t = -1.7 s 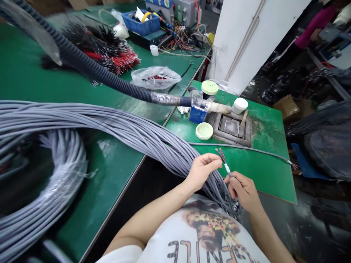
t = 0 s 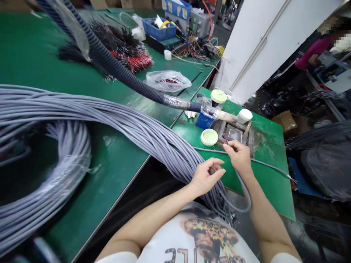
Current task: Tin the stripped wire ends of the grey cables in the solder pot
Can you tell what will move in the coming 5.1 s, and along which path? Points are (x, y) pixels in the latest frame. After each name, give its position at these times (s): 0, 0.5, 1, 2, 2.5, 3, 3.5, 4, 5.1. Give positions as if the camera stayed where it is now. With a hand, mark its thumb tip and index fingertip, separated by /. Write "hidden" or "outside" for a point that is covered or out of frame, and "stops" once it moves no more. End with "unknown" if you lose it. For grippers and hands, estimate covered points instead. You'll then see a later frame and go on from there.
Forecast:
grey cable with stripped wire ends: (241, 183) (241, 165) (256, 168) (252, 168) (245, 165) (257, 165) (256, 165) (243, 170) (223, 186)
left hand: (223, 168)/(223, 165) (216, 169)/(218, 167) (215, 169)/(217, 168) (214, 169)/(218, 167) (214, 169)/(218, 168) (214, 169)/(218, 168) (214, 169)/(218, 168) (220, 159)/(219, 153) (224, 172)/(227, 180)
right hand: (224, 146)/(225, 151) (216, 135)/(216, 138) (235, 131)/(235, 133) (223, 132)/(223, 136) (216, 133)/(216, 136) (241, 133)/(241, 135) (240, 133)/(240, 135) (228, 147)/(231, 154) (231, 162)/(225, 159)

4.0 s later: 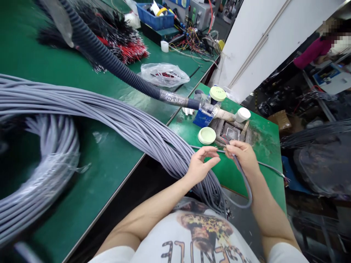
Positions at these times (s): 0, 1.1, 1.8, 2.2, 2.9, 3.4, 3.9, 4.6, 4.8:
grey cable with stripped wire ends: (241, 171) (221, 187) (218, 187) (219, 188) (213, 183) (207, 184) (210, 179) (214, 178) (214, 178)
left hand: (219, 160)/(217, 153) (222, 173)/(224, 181) (219, 177)/(221, 183) (224, 183)/(225, 188) (213, 174)/(214, 175) (204, 165)/(207, 168) (215, 169)/(213, 170) (217, 173)/(215, 172) (216, 172)/(214, 172)
right hand: (227, 147)/(230, 155) (229, 163)/(223, 159) (234, 150)/(232, 154) (225, 151)/(224, 161) (212, 160)/(211, 161) (216, 163)/(215, 163) (220, 161)/(219, 162) (218, 157)/(219, 157) (220, 158)/(222, 161)

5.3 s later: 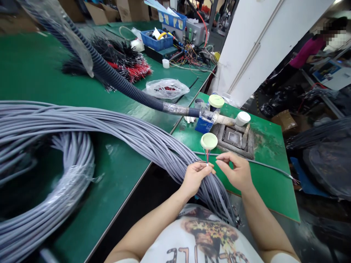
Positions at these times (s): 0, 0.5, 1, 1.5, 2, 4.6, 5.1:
grey cable with stripped wire ends: (211, 178) (246, 169) (254, 144) (251, 143) (269, 144) hidden hidden
left hand: (212, 167)/(212, 167) (209, 161)/(210, 157) (211, 170)/(214, 167) stops
right hand: (218, 162)/(216, 162) (226, 157)/(222, 150) (224, 133)/(220, 131) (221, 132)/(218, 132) (249, 130)/(246, 129) unknown

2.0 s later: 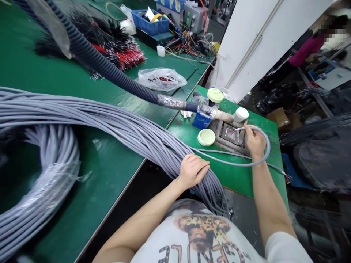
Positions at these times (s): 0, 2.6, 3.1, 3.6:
grey cable with stripped wire ends: (268, 142) hidden hidden (225, 190)

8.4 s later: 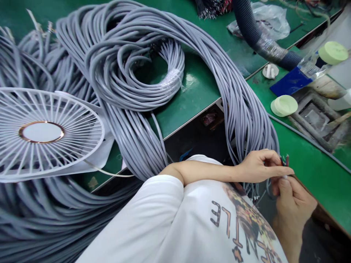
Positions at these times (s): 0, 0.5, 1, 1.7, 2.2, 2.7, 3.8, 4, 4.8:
grey cable with stripped wire ends: (285, 179) (287, 182) (287, 174) (288, 165) (286, 165) (287, 163) (292, 162) (296, 163) (326, 169)
left hand: (299, 177)/(278, 170) (295, 177)/(284, 173) (297, 167)/(281, 165) (298, 153)/(285, 158) (297, 153)/(282, 156) (297, 151)/(283, 151) (285, 143)/(284, 142) (287, 147)/(285, 146) (277, 139)/(280, 131)

